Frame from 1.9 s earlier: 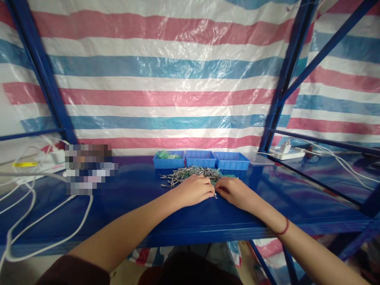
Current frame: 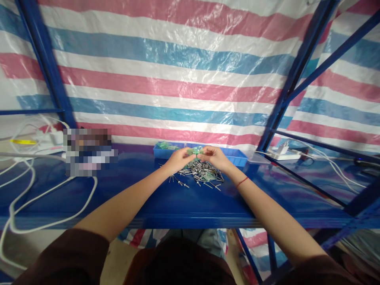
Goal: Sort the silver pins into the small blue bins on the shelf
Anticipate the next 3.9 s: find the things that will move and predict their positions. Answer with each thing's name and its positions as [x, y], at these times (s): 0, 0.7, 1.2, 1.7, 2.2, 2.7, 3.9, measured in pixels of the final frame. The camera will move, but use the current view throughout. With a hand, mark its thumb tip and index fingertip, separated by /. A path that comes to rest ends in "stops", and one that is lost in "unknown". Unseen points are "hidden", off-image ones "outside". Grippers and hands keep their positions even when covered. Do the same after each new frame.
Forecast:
small green plastic bag: [197, 151] [204, 150] [171, 140] [162, 145] hidden hidden hidden
small green plastic bag: hidden hidden hidden hidden [203, 172] [203, 172] [200, 155]
left hand: [195, 155]/[195, 152] [195, 152]/[195, 148] [168, 140]/[164, 136] [188, 153]/[186, 146] [189, 178]/[192, 153] [204, 184]/[208, 164] [202, 155]/[199, 154]
right hand: [197, 154]/[201, 154] [202, 152]/[209, 154] [219, 154]/[220, 157] [230, 186]/[229, 179] [212, 173]/[213, 176] [220, 162]/[223, 167] [207, 154]/[209, 155]

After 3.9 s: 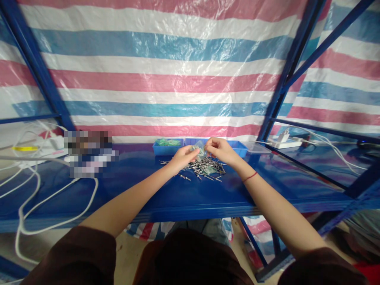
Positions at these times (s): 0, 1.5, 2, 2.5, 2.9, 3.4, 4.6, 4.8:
small green plastic bag: [199, 149] hidden [170, 143] [169, 141] [172, 144] hidden hidden hidden
small green plastic bag: [210, 169] [210, 169] [210, 169] [207, 169] [208, 167] [208, 160] [193, 147] [194, 146]
right hand: [206, 148]/[208, 148] [205, 149]/[200, 147] [208, 158]/[205, 161] [215, 173]/[210, 171] [214, 169]/[211, 171] [214, 157]/[212, 159] [198, 149]/[198, 144] [198, 149]/[203, 148]

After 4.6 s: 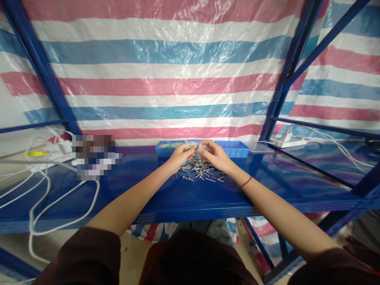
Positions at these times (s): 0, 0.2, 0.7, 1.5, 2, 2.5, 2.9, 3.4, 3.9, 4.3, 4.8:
small green plastic bag: [194, 148] [195, 147] [164, 143] hidden hidden hidden hidden hidden hidden hidden hidden
small green plastic bag: hidden hidden hidden hidden [191, 159] [195, 161] [201, 157] [193, 150] [191, 147] [192, 146] [185, 146]
left hand: [198, 146]/[197, 150] [200, 149]/[199, 150] [163, 140]/[157, 135] [182, 150]/[184, 148] [193, 163]/[195, 157] [195, 166]/[196, 156] [197, 162]/[196, 155] [194, 155]/[191, 156] [190, 143]/[193, 148] [191, 145]/[190, 147] unknown
right hand: [199, 151]/[199, 145] [199, 150]/[204, 150] [203, 147]/[207, 142] [191, 162]/[189, 155] [197, 160]/[196, 158] [200, 162]/[198, 159] [198, 153]/[199, 152] [193, 151]/[192, 149] [198, 146]/[195, 150] [192, 149]/[191, 149] [195, 146]/[196, 143]

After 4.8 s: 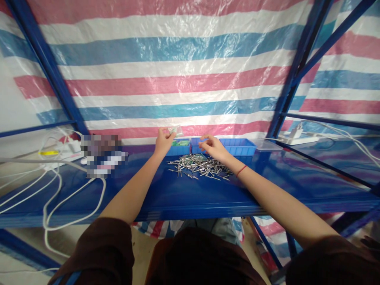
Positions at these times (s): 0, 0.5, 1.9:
small green plastic bag: [189, 144] [183, 143] [170, 144]
right hand: [199, 144]/[200, 141] [202, 154]/[197, 154] [201, 138]/[202, 145]

